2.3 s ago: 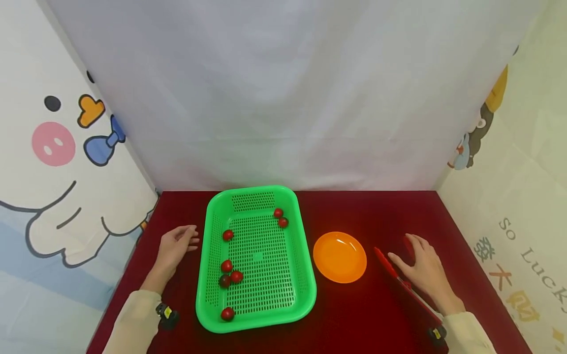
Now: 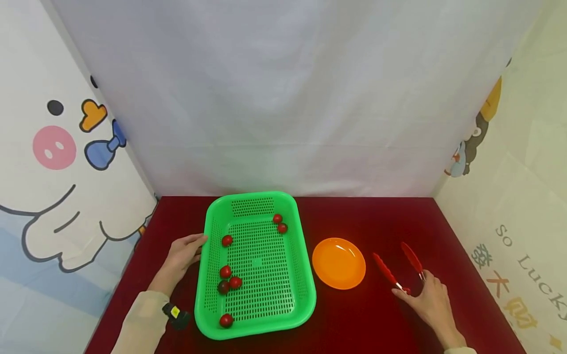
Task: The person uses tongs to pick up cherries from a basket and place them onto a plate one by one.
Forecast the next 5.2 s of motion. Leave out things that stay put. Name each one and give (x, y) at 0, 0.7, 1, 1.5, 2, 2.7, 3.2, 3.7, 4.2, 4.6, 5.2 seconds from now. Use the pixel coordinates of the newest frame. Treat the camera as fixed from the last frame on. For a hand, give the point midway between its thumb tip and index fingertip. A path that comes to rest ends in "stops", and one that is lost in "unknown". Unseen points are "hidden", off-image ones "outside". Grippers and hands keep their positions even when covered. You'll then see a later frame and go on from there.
red kitchen tongs: (415, 289) (413, 278) (409, 271) (402, 261) (391, 251) (370, 238) (353, 231) (337, 228) (324, 229) (316, 228) (308, 231)
right hand: (398, 275) (396, 261) (395, 256) (385, 248) (374, 238) (354, 229) (337, 224) (323, 221) (310, 223) (303, 225) (294, 227)

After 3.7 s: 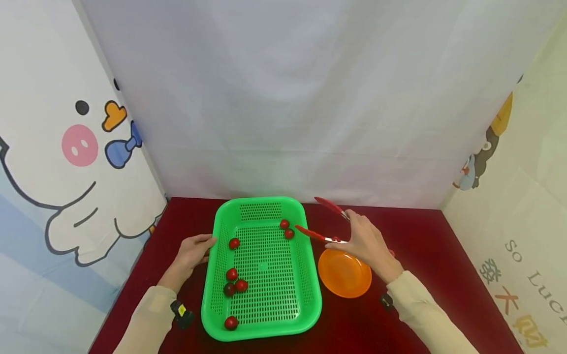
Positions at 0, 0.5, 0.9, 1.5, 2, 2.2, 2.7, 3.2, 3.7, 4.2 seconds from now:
red kitchen tongs: (346, 233) (332, 233) (324, 233) (316, 235) (312, 236) (310, 236) (307, 236) (307, 236) (310, 236) (314, 235)
red cherry: (289, 234) (289, 234) (289, 234) (289, 234) (289, 234) (289, 234) (289, 234) (288, 236) (285, 233) (282, 224)
right hand: (330, 227) (316, 229) (309, 230) (301, 232) (296, 234) stops

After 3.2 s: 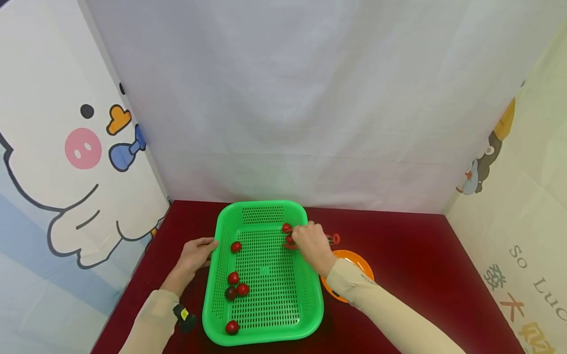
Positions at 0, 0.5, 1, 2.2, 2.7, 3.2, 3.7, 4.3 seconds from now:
red kitchen tongs: (309, 240) (312, 239) (316, 239) (342, 248) (352, 255) (362, 265) (372, 277) (380, 288)
red cherry: (290, 240) (287, 236) (284, 228) (305, 222) (315, 227) (325, 235) (336, 246) (344, 258)
right hand: (301, 236) (296, 237) (299, 235) (325, 241) (334, 246) (345, 257) (353, 267) (359, 276)

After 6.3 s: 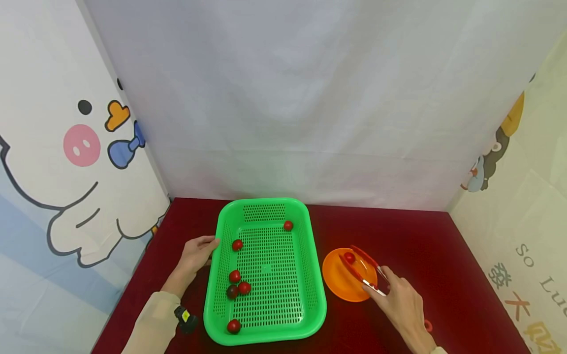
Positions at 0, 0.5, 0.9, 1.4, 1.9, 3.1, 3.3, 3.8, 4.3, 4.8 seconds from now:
red kitchen tongs: (383, 285) (379, 278) (374, 274) (369, 269) (355, 269) (321, 274) (317, 275) (308, 280) (299, 284) (289, 294)
right hand: (362, 274) (359, 269) (356, 265) (351, 260) (337, 261) (305, 269) (301, 271) (294, 276) (284, 282) (276, 294)

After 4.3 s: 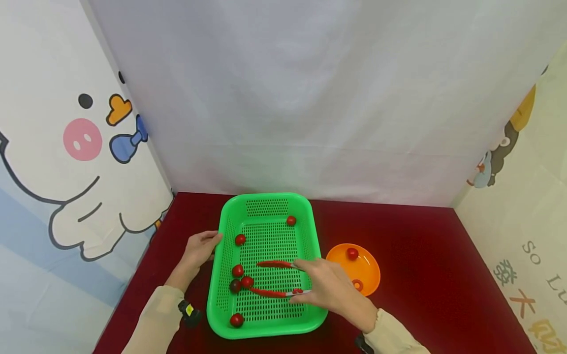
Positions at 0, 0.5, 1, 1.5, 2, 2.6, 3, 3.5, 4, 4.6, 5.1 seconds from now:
red kitchen tongs: (302, 280) (292, 290) (285, 297) (279, 303) (278, 305) (293, 291) (304, 286) (318, 278) (330, 276) (347, 276) (365, 278)
red cherry: (237, 320) (237, 320) (237, 320) (237, 320) (237, 314) (249, 294) (258, 282) (270, 265) (282, 257) (300, 249) (321, 246)
right hand: (287, 278) (279, 289) (274, 297) (270, 304) (270, 304) (282, 292) (289, 284) (302, 274) (314, 272) (329, 271) (347, 270)

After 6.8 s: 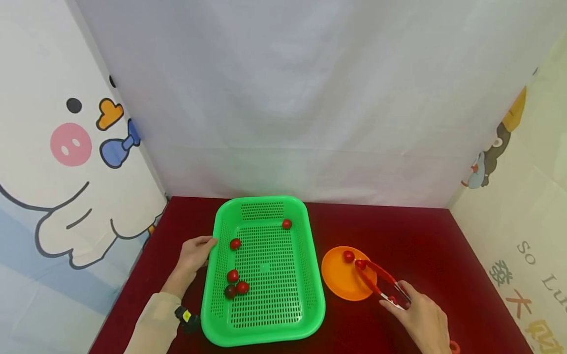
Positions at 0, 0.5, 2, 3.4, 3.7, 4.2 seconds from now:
red kitchen tongs: (401, 298) (401, 297) (390, 285) (351, 265) (342, 263) (326, 263)
right hand: (379, 286) (379, 287) (369, 274) (332, 260) (325, 260) (310, 260)

